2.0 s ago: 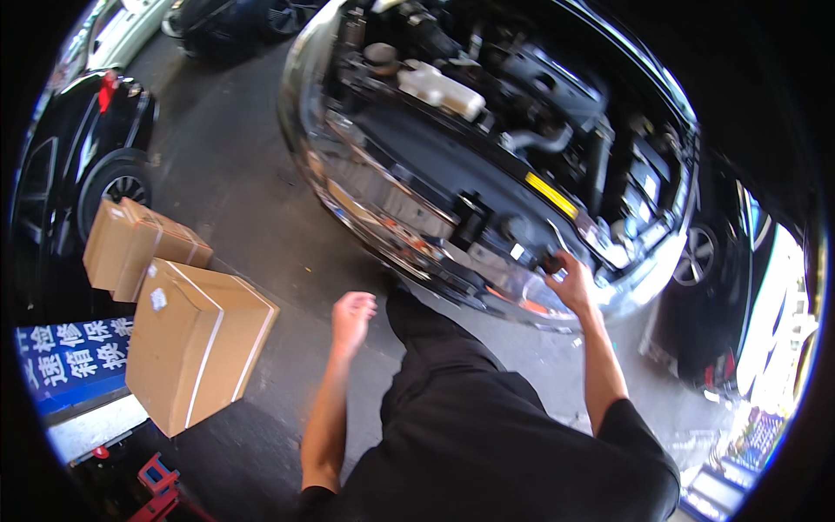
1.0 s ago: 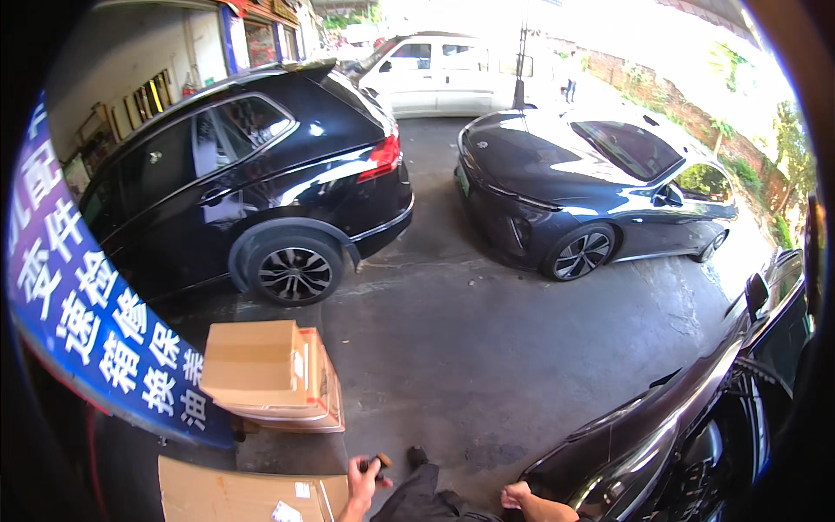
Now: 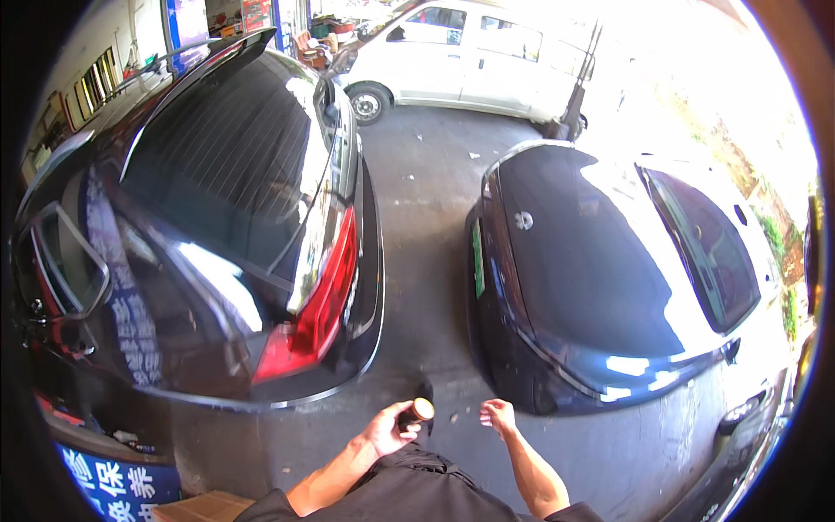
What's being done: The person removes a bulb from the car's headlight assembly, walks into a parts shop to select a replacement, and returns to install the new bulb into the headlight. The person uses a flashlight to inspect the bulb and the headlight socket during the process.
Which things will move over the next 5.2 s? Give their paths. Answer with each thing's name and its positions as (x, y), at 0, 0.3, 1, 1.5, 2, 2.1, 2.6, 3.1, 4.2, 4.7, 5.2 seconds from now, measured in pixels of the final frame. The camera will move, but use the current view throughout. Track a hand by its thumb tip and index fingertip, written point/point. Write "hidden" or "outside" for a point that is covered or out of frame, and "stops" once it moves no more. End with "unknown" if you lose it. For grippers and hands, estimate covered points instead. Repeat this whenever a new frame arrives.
black flashlight with orange rim: (414, 414) (460, 240) (396, 126) (348, 105) (299, 95) (292, 93) (261, 89) hidden (205, 69) (188, 65) (164, 77)
left hand: (409, 399)/(419, 406) (456, 230)/(463, 233) (394, 123)/(393, 125) (353, 104)/(345, 107) (319, 124)/(317, 125) (313, 119)/(311, 121) (265, 87)/(259, 91) (254, 91)/(253, 94) (205, 68)/(206, 70) (187, 65)/(189, 68) (164, 78)/(165, 79)
right hand: (484, 407)/(482, 408) (498, 356)/(497, 362) (440, 159)/(441, 161) (408, 127)/(410, 134) (353, 97)/(354, 102) (341, 92)/(340, 94) (310, 84)/(310, 87) (269, 77)/(269, 80) (206, 67)/(206, 70) (188, 63)/(187, 64) (164, 75)/(163, 76)

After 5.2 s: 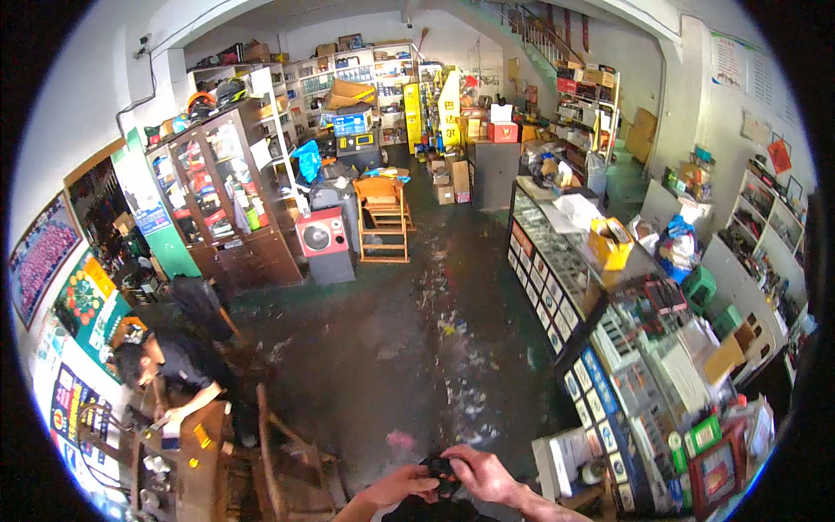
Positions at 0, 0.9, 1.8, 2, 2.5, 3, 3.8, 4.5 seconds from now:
black flashlight with orange rim: (442, 474) (462, 184) (438, 136) (426, 127) (405, 119) (407, 112) (394, 102) (394, 98)
left hand: (437, 479)/(446, 480) (461, 187)/(463, 194) (437, 131)/(437, 137) (428, 122)/(426, 128) (406, 116)/(408, 120) (407, 110)/(407, 113) (395, 101)/(394, 102) (395, 98)/(395, 99)
right hand: (456, 463)/(451, 456) (466, 174)/(462, 179) (441, 135)/(440, 138) (429, 126)/(428, 129) (407, 119)/(407, 121) (407, 111)/(408, 111) (395, 102)/(396, 103) (394, 98)/(396, 99)

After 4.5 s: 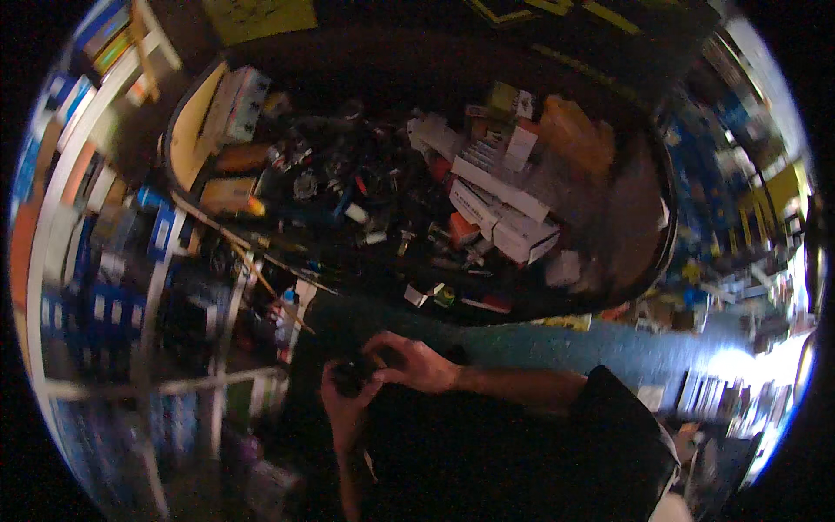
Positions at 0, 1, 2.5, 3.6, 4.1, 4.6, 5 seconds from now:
black flashlight with orange rim: (354, 375) (399, 330) (399, 310) (378, 345) (254, 277) (247, 239) (251, 226)
left hand: (378, 375)/(351, 357) (384, 319)/(401, 314) (405, 336)/(411, 295) (388, 365)/(379, 325) (258, 294)/(238, 257) (252, 251)/(231, 226) (247, 236)/(228, 204)
right hand: (374, 378)/(366, 351) (596, 271)/(605, 256) (570, 300)/(575, 285) (493, 377)/(497, 372) (414, 385)/(422, 377) (472, 291)/(474, 278) (412, 239)/(415, 231)

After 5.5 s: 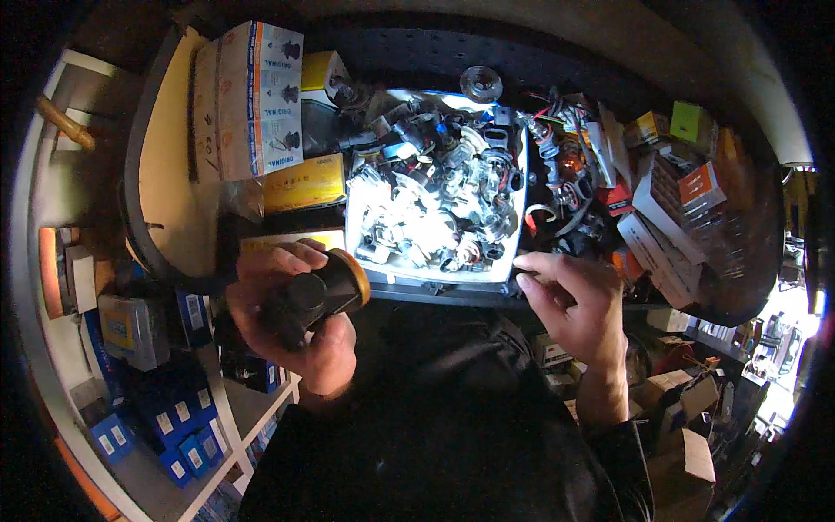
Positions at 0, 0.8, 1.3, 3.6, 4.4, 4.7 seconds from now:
black flashlight with orange rim: (320, 295) (320, 297) (339, 296) (365, 459) (422, 447) (411, 463)
slim halogen bulb with metal base: hidden hidden hidden (531, 320) (581, 362) (576, 327)
headlight bulb with wide round flange: (493, 170) (504, 129) (446, 119) stops
left hand: (334, 325)/(277, 278) (331, 334)/(302, 311) (347, 355)/(313, 310) (410, 512)/(317, 472) (447, 509)/(378, 465) (444, 513)/(357, 475)
right hand: (528, 273)/(526, 254) (504, 157)/(521, 138) (499, 247)/(500, 233) (523, 307)/(541, 303) (595, 362)/(575, 331) (581, 339)/(586, 303)

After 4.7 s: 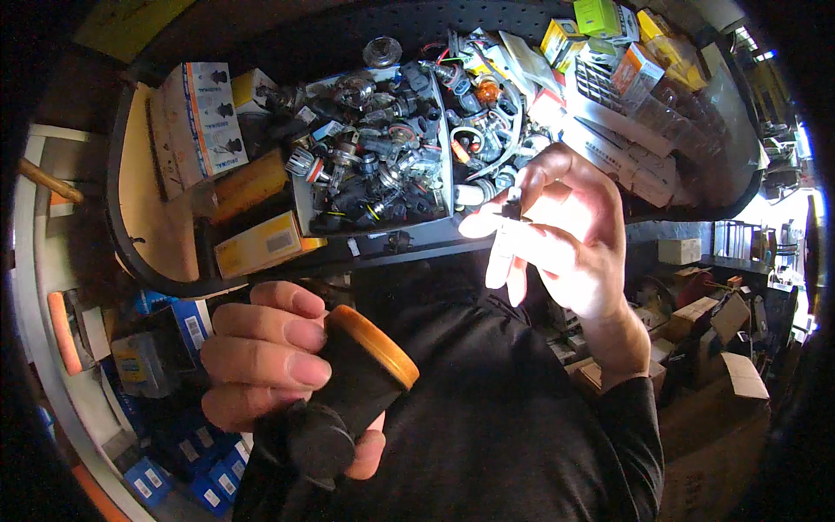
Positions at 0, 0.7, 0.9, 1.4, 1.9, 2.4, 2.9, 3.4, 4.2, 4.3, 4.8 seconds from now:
black flashlight with orange rim: (342, 389) (323, 425) (310, 457) (317, 447) (232, 318) (249, 287) (500, 344) (696, 305) (747, 170) (754, 172) (757, 162)
slim halogen bulb with metal base: (510, 222) (585, 221) (600, 238) (622, 251) (581, 194) (625, 250) (642, 274) (650, 287) (728, 210) (735, 221) (751, 215)
left hand: (399, 458)/(285, 402) (360, 489)/(262, 414) outside/(207, 437) outside/(213, 394) (244, 397)/(177, 312) (233, 330)/(155, 298) (493, 380)/(485, 316) (698, 304)/(699, 277) (748, 175)/(747, 162) (754, 176)/(754, 165) (758, 156)/(757, 156)
right hand: (519, 231)/(516, 196) (544, 212)/(619, 227) (559, 221)/(642, 256) (574, 233)/(648, 272) (579, 198)/(597, 174) (518, 224)/(506, 223) (537, 320)/(528, 299) (646, 290)/(646, 284) (729, 210)/(727, 209) (736, 221)/(735, 220) (752, 215)/(751, 214)

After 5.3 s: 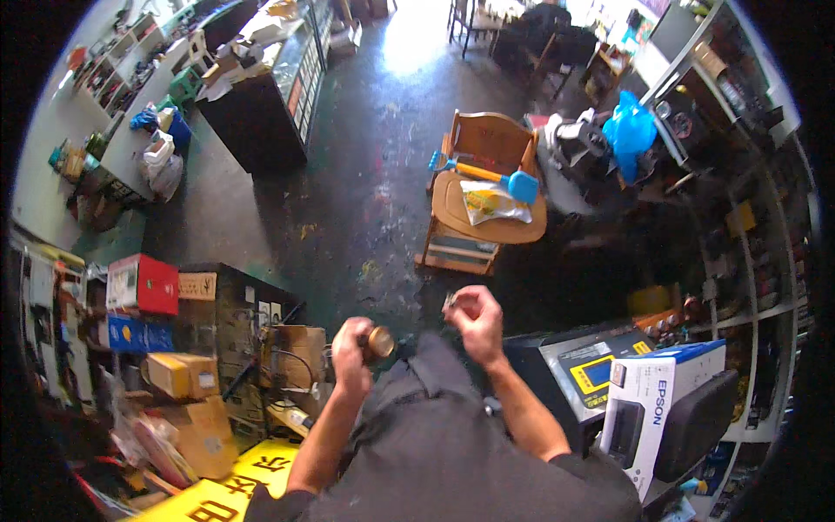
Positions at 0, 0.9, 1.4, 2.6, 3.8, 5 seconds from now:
black flashlight with orange rim: (374, 343) (349, 5) outside outside hidden outside
slim halogen bulb with metal base: (450, 301) (358, 3) outside outside outside outside
left hand: (363, 329)/(368, 329) (356, 4)/(355, 0) outside outside outside outside
right hand: (450, 307)/(457, 297) (362, 6)/(364, 1) outside outside outside outside

